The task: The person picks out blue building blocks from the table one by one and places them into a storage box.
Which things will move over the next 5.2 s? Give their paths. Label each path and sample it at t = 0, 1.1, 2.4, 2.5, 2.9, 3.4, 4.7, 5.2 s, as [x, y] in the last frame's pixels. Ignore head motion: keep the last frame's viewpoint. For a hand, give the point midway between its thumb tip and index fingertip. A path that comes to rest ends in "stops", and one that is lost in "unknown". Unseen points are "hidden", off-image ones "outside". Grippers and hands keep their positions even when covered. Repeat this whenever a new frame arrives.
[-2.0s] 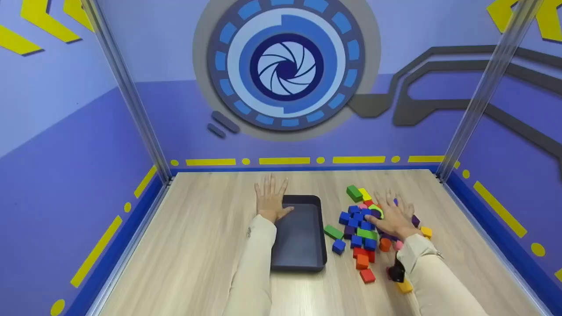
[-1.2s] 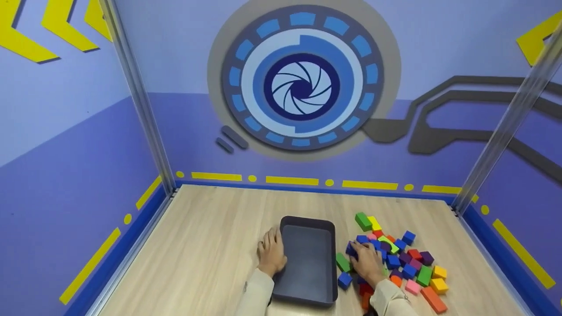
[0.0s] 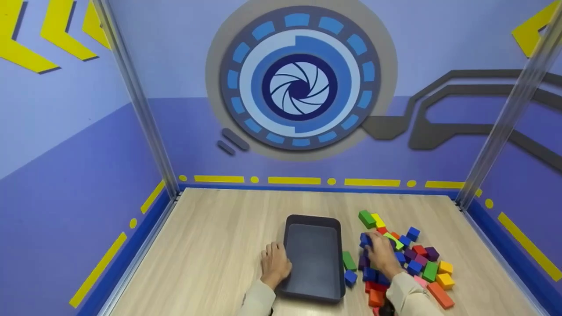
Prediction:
blue cube block: [365, 240] [345, 222] [300, 237] stops
blue cube block: [365, 238] [365, 238] [365, 238] [365, 238] [360, 240] [361, 243] [349, 220] [317, 236]
left hand: [288, 256] [300, 262] stops
right hand: [369, 241] [348, 223] [314, 232] [325, 230] [362, 240] [362, 244] [351, 222] [320, 237]

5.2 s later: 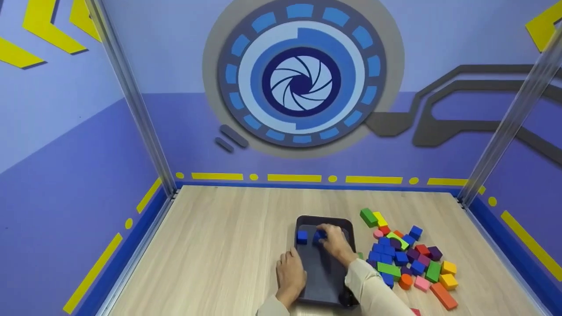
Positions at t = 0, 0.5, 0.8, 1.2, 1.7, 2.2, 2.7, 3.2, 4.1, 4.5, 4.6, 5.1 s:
blue cube block: [415, 233] [415, 233] [415, 233] [415, 233] [413, 238] [418, 245] [435, 246] [413, 231] [334, 232] [319, 238] stops

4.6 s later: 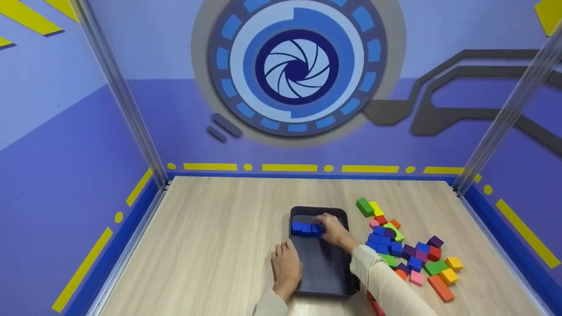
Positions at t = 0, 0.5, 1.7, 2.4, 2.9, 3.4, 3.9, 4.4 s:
blue cube block: [378, 232] hidden [376, 229] [379, 212] [352, 201] [328, 232] stops
right hand: [324, 230] [376, 226] [378, 235] [380, 214] [355, 200] [327, 232] [327, 228] [370, 238]

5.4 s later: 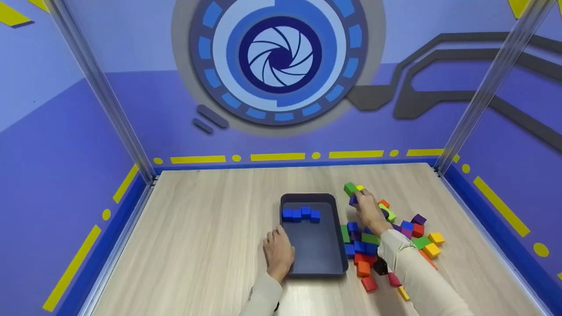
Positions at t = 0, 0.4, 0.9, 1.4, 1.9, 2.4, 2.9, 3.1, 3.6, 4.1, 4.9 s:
blue cube block: [353, 201] [331, 208] [324, 214] stops
blue cube block: [353, 227] [353, 227] [353, 227] [353, 227] [352, 223] [351, 205] [310, 207] [299, 218] [299, 226] stops
blue cube block: [370, 230] [370, 230] [370, 230] [370, 230] [370, 230] [370, 230] [370, 230] [370, 230] [370, 230] [367, 228] [355, 211]
right hand: [356, 202] [334, 208] [327, 217] [346, 218] [352, 228] [353, 206] [313, 209] [303, 220] [310, 218] [369, 230] [358, 213]

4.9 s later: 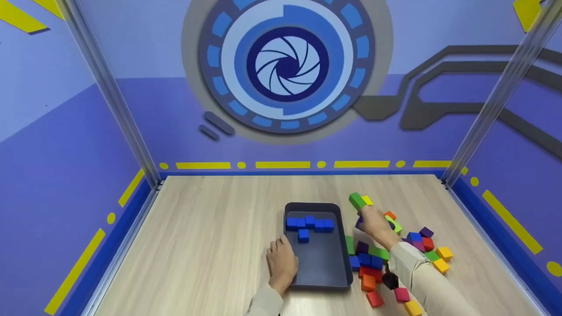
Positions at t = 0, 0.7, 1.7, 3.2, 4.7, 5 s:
blue cube block: [360, 222] [320, 227] [312, 236] stops
blue cube block: [380, 234] [380, 234] hidden [334, 217] [322, 237] [322, 237]
right hand: [363, 224] [323, 231] unknown

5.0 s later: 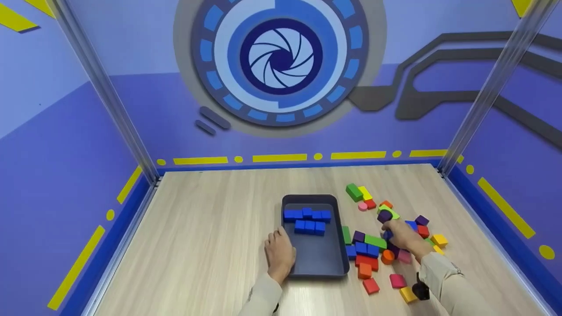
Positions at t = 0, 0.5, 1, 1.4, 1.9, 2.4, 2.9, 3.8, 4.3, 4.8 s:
blue cube block: [387, 233] [372, 216] [342, 217] [330, 227] [327, 227] [327, 230] [327, 230] hidden hidden hidden
blue cube block: [350, 252] [350, 252] [350, 252] [350, 251] [351, 250] [351, 248] [353, 248] [315, 233] [307, 239] [309, 238]
right hand: [387, 237] [374, 218] [344, 217] [333, 227] [330, 230] [353, 253] [353, 251] [318, 232] [310, 240] [326, 230]

